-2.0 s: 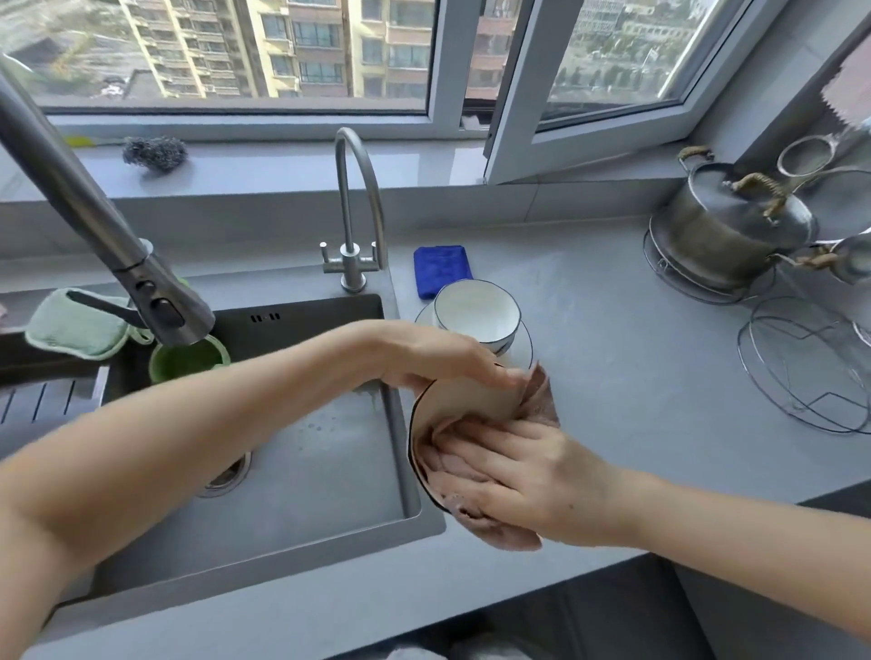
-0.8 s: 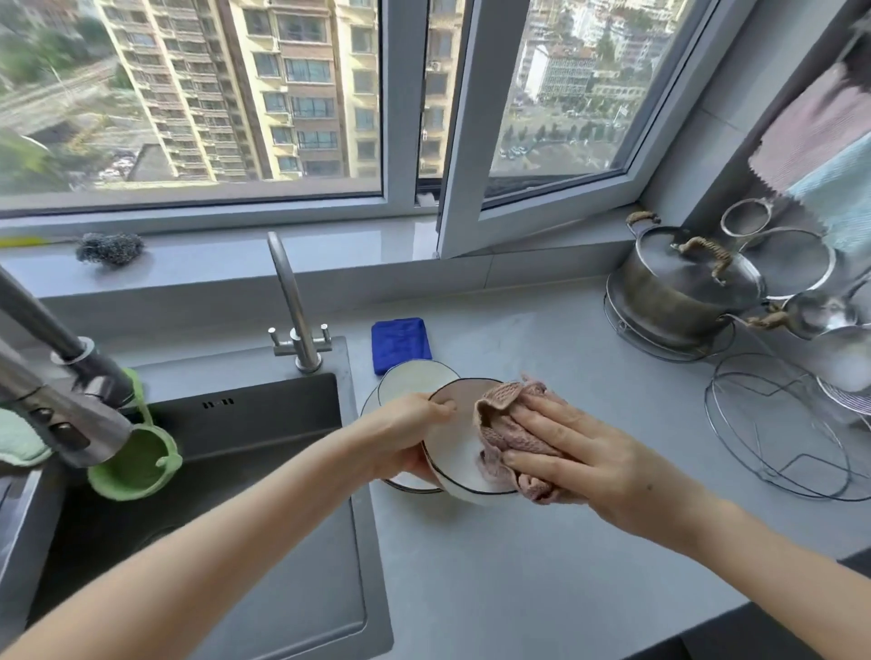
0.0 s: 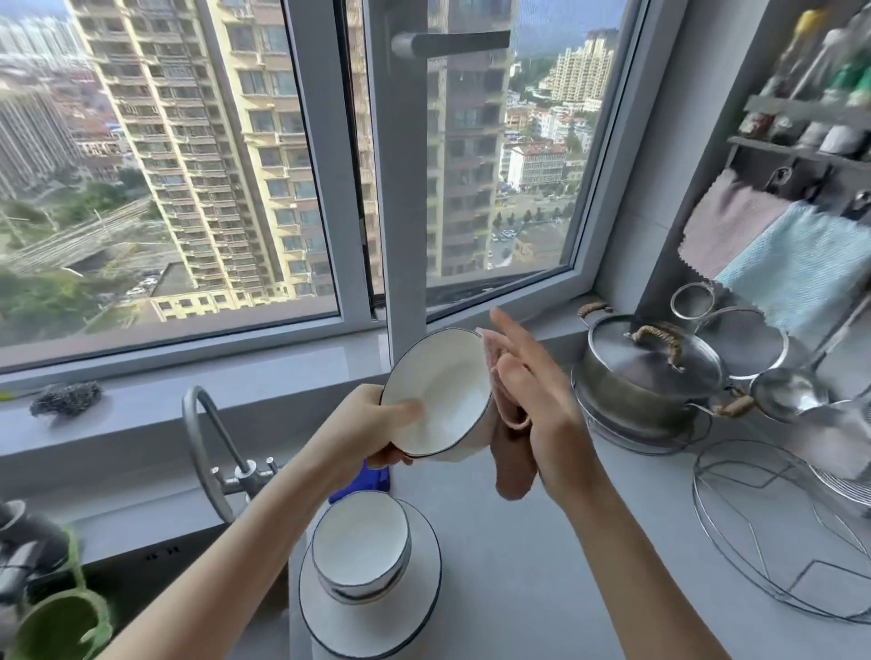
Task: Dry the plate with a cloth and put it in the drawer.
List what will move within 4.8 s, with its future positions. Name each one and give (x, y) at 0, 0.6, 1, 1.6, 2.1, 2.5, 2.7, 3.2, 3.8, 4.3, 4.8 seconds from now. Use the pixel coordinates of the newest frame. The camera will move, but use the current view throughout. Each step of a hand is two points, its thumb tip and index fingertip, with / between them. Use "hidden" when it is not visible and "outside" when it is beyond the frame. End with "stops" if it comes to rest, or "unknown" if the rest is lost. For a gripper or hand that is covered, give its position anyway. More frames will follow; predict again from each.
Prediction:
pink cloth: (512, 435) (507, 457) (534, 616) hidden hidden hidden hidden hidden hidden hidden hidden
white bowl with dark rim: (442, 395) (476, 402) (490, 477) hidden hidden hidden hidden hidden hidden hidden hidden
left hand: (418, 410)/(420, 427) (428, 380)/(429, 404) (452, 457)/(466, 463) outside unknown
right hand: (500, 362)/(484, 313) (518, 353)/(494, 364) (525, 563)/(608, 483) unknown

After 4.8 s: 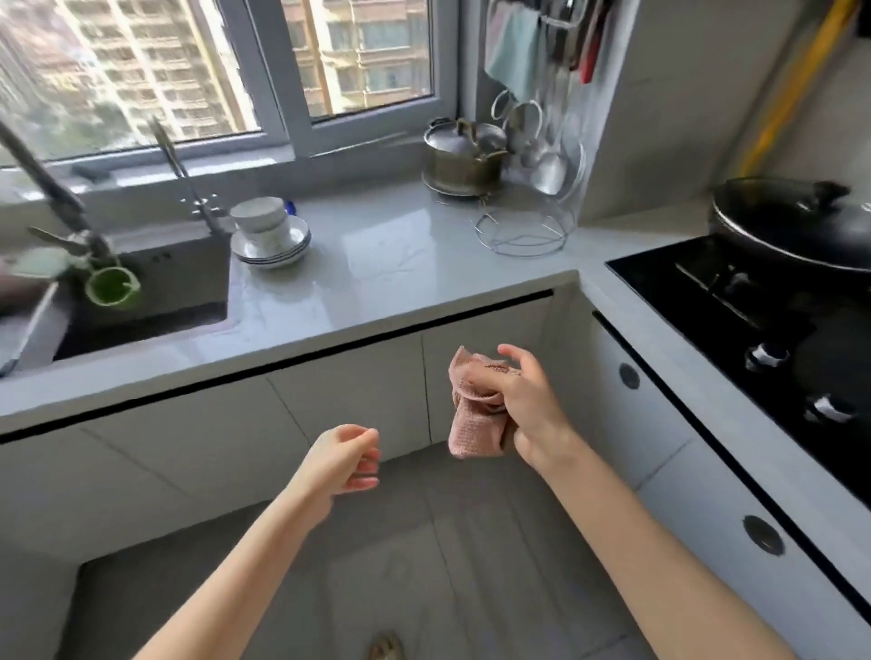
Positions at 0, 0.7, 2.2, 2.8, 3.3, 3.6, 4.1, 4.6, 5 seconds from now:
pink cloth: (476, 404) (286, 217) (299, 176) (292, 164) (231, 174) (215, 170) (209, 193) (222, 205) (203, 172)
white bowl with dark rim: (259, 214) (259, 214) (261, 206) (248, 183) (227, 182) (222, 194) (210, 200) (204, 204) (204, 187)
left hand: (377, 433)/(383, 438) (212, 255)/(221, 261) (230, 211)/(248, 217) (229, 183)/(252, 167) (213, 155)/(239, 174) (205, 170)/(231, 182) (205, 176)/(226, 190) (201, 179)/(225, 202) (197, 162)/(225, 179)
right hand: (463, 371)/(491, 347) (272, 200)/(283, 187) (297, 162)/(302, 158) (289, 153)/(292, 146) (215, 182)/(226, 173) (209, 166)/(223, 147) (189, 199)/(196, 213) (206, 231)/(200, 222) (176, 177)/(203, 181)

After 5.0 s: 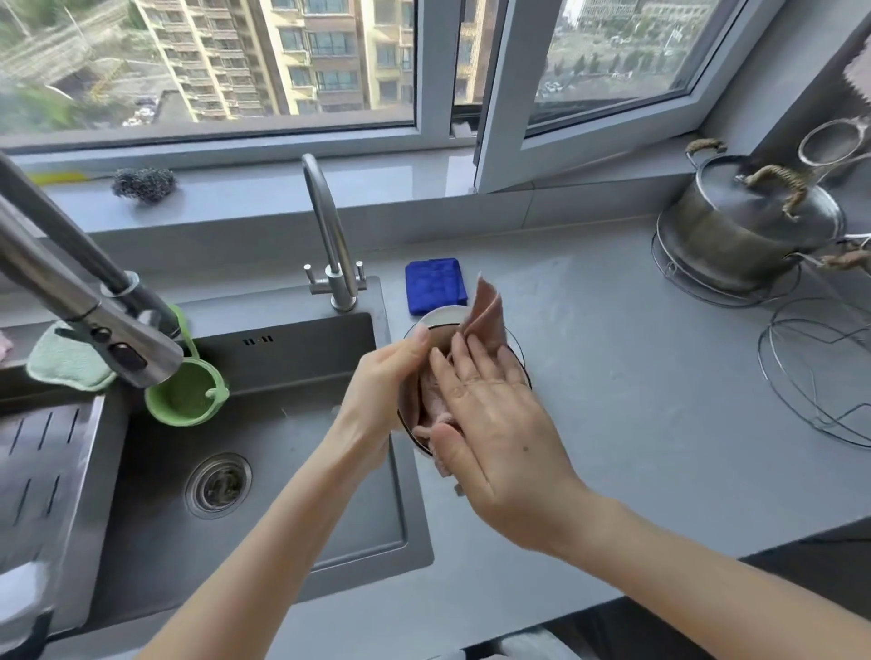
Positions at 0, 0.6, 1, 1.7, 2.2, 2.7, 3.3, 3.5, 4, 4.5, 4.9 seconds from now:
pink cloth: (460, 365) (508, 487) (452, 451) (445, 444) (447, 450) (451, 465) (563, 396) (522, 365) (556, 314) (528, 305) (516, 362)
white bowl with dark rim: (449, 388) (458, 453) (473, 395) (463, 386) (444, 419) (460, 423) (430, 365) (462, 354) (497, 356) (465, 300) (472, 339)
left hand: (437, 326)/(467, 342) (478, 374)/(491, 415) (442, 337)/(446, 369) (438, 342)/(457, 364) (445, 373)/(462, 389) (442, 412)/(468, 396) (412, 404)/(419, 378) (456, 391)/(465, 384) (478, 372)/(477, 356) (430, 331)/(443, 295) (419, 358)/(437, 322)
right hand: (427, 409)/(432, 354) (519, 486)/(474, 511) (441, 454)/(424, 425) (431, 426)/(417, 410) (433, 449)/(429, 452) (432, 464)/(430, 466) (559, 395)/(556, 371) (481, 384)/(526, 307) (542, 291)/(509, 295) (532, 306)/(542, 271) (476, 296)/(537, 249)

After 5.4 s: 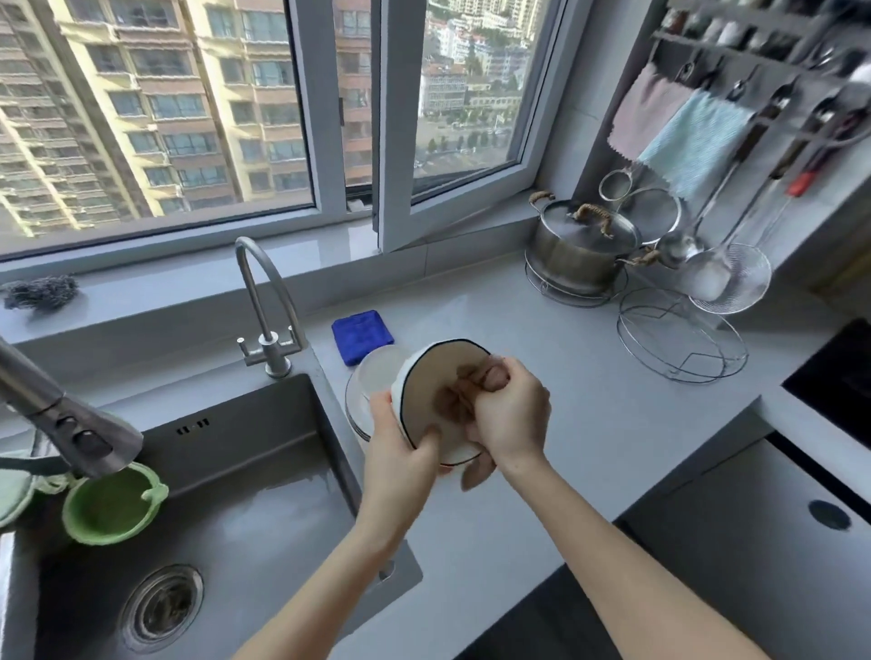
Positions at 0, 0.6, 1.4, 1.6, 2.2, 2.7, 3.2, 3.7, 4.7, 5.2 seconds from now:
pink cloth: (474, 408) (740, 474) outside outside outside outside outside outside outside (575, 385)
white bowl with dark rim: (446, 401) (837, 481) outside outside outside outside outside outside hidden hidden
left hand: (426, 424)/(416, 394) (695, 480)/(705, 467) outside outside outside outside outside outside outside/(724, 659) (424, 438)/(424, 446)
right hand: (464, 380)/(471, 371) (737, 453)/(748, 456) outside outside outside outside outside outside outside/(835, 641) (574, 367)/(582, 358)

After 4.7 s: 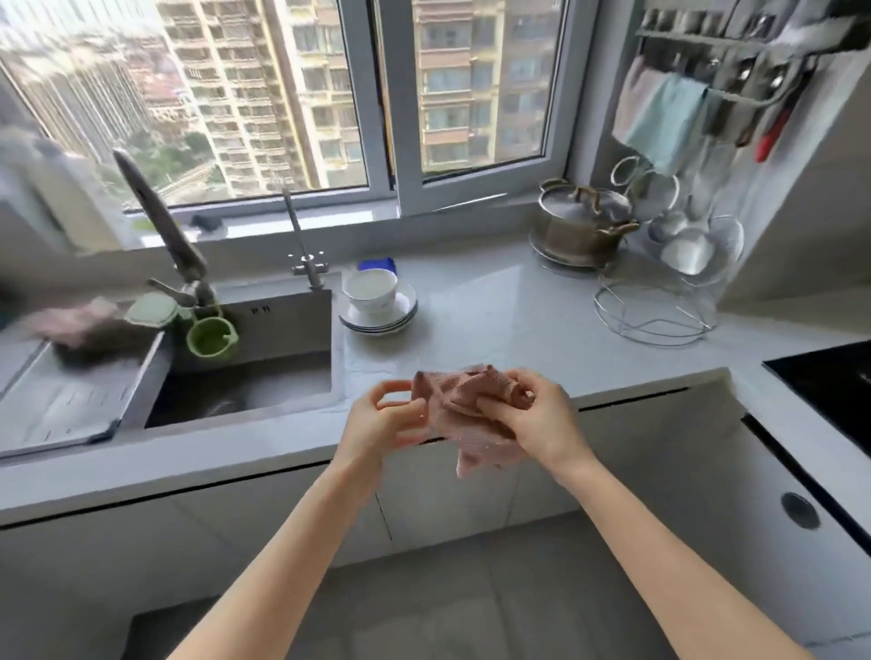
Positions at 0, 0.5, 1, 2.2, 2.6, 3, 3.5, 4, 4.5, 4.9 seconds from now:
pink cloth: (470, 412) (430, 264) (420, 229) (350, 267) (343, 267) (372, 270) (375, 291) (370, 275) (390, 249) (384, 275)
white patterned bowl: (370, 291) (370, 291) (373, 292) (352, 271) (349, 270) (360, 273) (352, 283) (368, 257) (382, 237) (370, 264)
left hand: (424, 409)/(420, 393) (355, 306)/(356, 313) (361, 306)/(356, 299) (340, 244)/(357, 251) (339, 237)/(353, 262) (351, 248)/(361, 268) (362, 250)/(368, 276) (354, 241)/(369, 247) (367, 233)/(378, 226) (366, 250)/(379, 254)
right hand: (473, 400)/(485, 390) (434, 254)/(437, 246) (423, 223)/(425, 216) (349, 269)/(346, 263) (333, 270)/(322, 276) (336, 278)/(344, 279) (363, 295)/(355, 302) (354, 278)/(345, 269) (368, 246)/(366, 248) (373, 281)/(367, 287)

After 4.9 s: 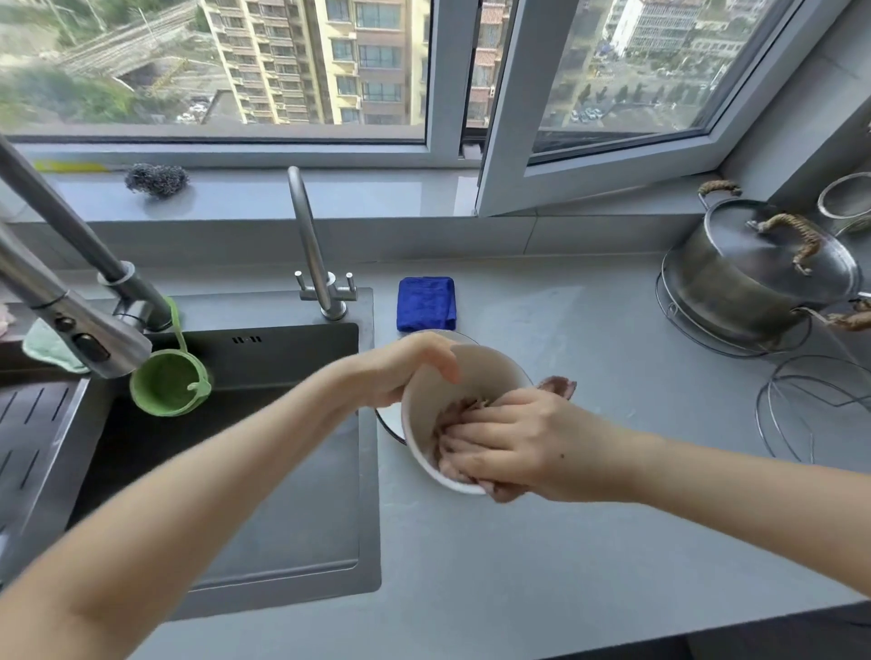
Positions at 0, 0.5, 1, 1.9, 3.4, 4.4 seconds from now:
pink cloth: (490, 435) (607, 333) (589, 305) (615, 523) hidden hidden
white patterned bowl: (467, 416) (451, 364) (498, 332) (556, 394) hidden outside
left hand: (461, 381)/(484, 390) (426, 372)/(439, 358) (480, 379)/(498, 382) (486, 362)/(496, 370) unknown
right hand: (470, 452)/(454, 452) (585, 344)/(586, 323) (549, 326)/(542, 288) (659, 468)/(637, 448) unknown

